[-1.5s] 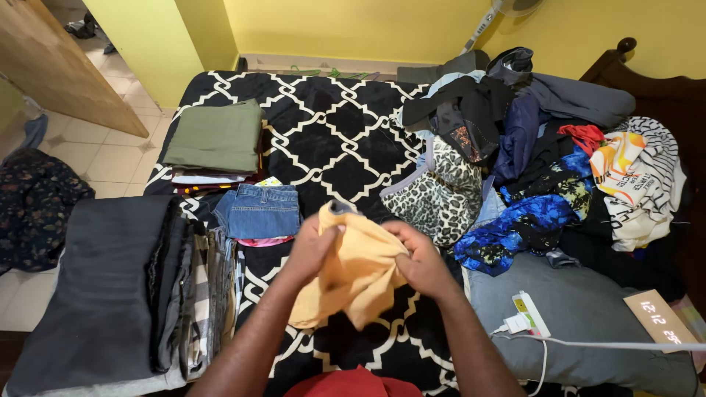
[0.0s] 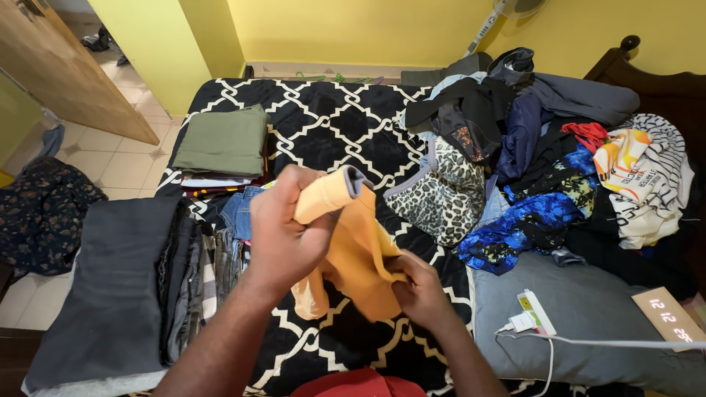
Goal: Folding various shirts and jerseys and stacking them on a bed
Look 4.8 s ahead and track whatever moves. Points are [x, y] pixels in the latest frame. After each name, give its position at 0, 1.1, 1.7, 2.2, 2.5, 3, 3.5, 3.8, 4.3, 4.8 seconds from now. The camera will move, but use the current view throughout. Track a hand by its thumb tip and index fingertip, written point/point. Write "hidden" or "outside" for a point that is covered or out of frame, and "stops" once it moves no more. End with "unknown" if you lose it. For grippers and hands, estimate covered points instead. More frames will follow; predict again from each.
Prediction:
peach shirt with grey collar: [351, 251] [326, 237] [370, 264] [345, 206] [364, 115] [347, 267] [343, 277] stops
left hand: [335, 200]/[326, 193] [292, 177]/[257, 172] [242, 192]/[189, 198] [309, 153]/[311, 114] [301, 90]/[297, 63] [303, 336]/[320, 322] [315, 341]/[320, 338] [339, 363]/[346, 337] [346, 355]/[345, 359] [348, 355]/[349, 360]
right hand: [398, 281]/[384, 271] [425, 274]/[420, 273] [531, 235]/[544, 233] [476, 149]/[487, 147] [508, 93]/[524, 97] [436, 326]/[428, 324] [426, 335]/[420, 330] [414, 339]/[417, 334] [425, 345]/[420, 348] [420, 307]/[429, 297]

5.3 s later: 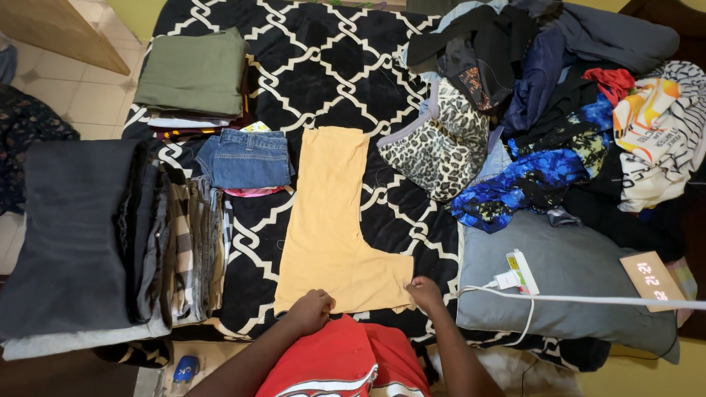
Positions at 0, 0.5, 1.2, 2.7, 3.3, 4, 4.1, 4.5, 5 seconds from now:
left hand: [325, 312]/[332, 310] [321, 310]/[328, 302] [316, 311]/[308, 304] [294, 257]/[296, 251] [303, 263]/[299, 251] [292, 278]/[291, 274] [294, 279]/[292, 277] [293, 281]/[284, 278] [291, 274]/[287, 274]
right hand: [406, 285]/[411, 290] [410, 285]/[418, 279] [335, 308]/[336, 291] [346, 280]/[340, 275] [357, 255]/[364, 252] [354, 256]/[355, 248] [355, 256]/[357, 250] [352, 267]/[370, 246] [341, 282]/[322, 255]

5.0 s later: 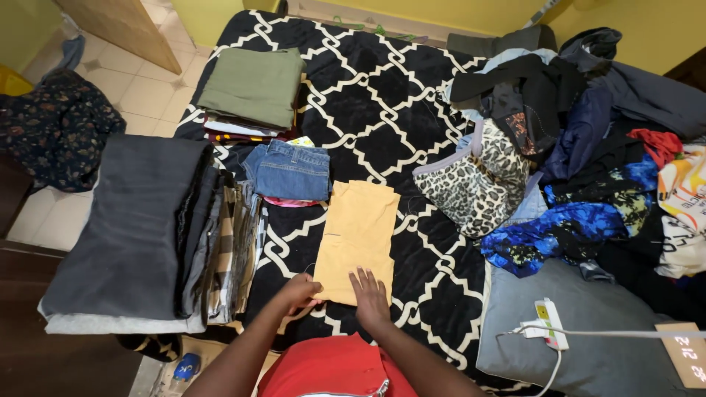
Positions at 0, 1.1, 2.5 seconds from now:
peach shirt with grey collar: [356, 245] [353, 272] [350, 290]
left hand: [319, 287]/[316, 286] [324, 264]/[331, 272] [331, 271]/[339, 285]
right hand: [366, 302]/[351, 272] [371, 265]/[389, 248] [372, 306]/[364, 295]

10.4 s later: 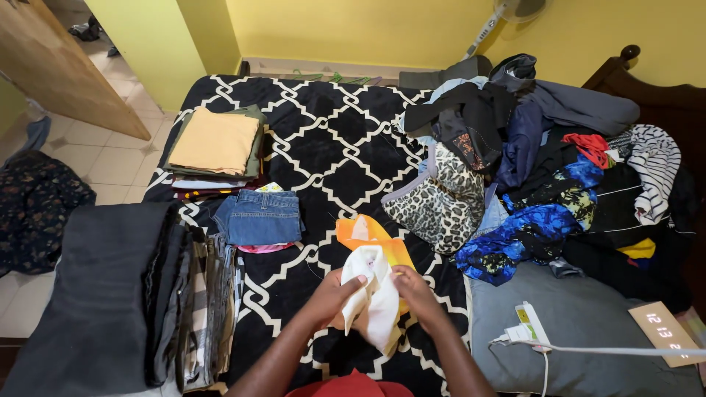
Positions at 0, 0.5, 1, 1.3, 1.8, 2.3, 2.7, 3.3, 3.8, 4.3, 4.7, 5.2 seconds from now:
white shirt with orange flame print: [372, 281] [365, 280] [361, 279] [358, 282] [355, 272] [384, 270] [367, 262] [329, 234] [366, 240] [373, 247] [369, 251] [357, 262]
left hand: [364, 278]/[370, 278] [353, 272]/[352, 272] [343, 258]/[346, 261] [344, 259]/[347, 260] [331, 254]/[333, 254] [328, 289]/[332, 280] [277, 225]/[287, 223] [223, 188]/[238, 174] [269, 227]/[255, 193] [281, 222]/[271, 208] [246, 199]/[257, 195] [241, 216]/[261, 223]
right hand: [390, 279]/[388, 269] [406, 266]/[396, 264] [390, 302]/[390, 269] [377, 308]/[378, 286] [417, 260]/[406, 257] [445, 252]/[430, 255] [446, 265]/[442, 247] [459, 188]/[447, 173] [515, 140]/[512, 152] [508, 158]/[500, 162] [492, 165]/[482, 170] [469, 184]/[459, 187]

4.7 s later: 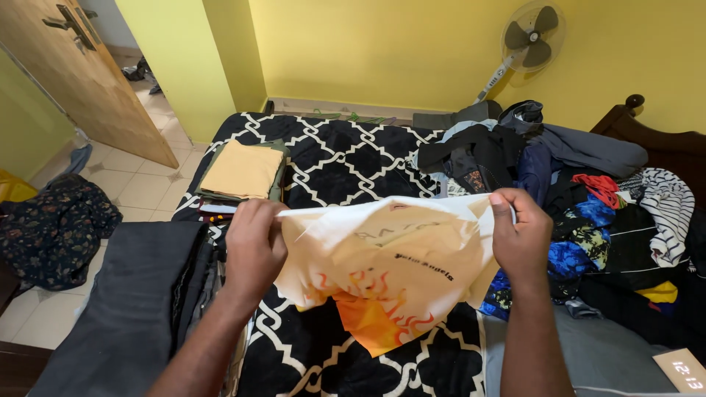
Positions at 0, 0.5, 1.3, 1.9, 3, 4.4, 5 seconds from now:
white shirt with orange flame print: [386, 268] [375, 278] [364, 280] [367, 282] [364, 285] [351, 305] [363, 237]
left hand: [279, 216]/[289, 213] [274, 230]/[291, 237] [313, 234]/[306, 238] [327, 260]/[321, 252] [342, 240]/[332, 252] [369, 294]/[359, 265] [382, 172]/[378, 172]
right hand: [499, 194]/[490, 198] [478, 211]/[470, 214] [443, 224]/[445, 239] [431, 224]/[426, 243] [401, 237]/[405, 239] [392, 285]/[361, 264] [396, 240]/[407, 221]

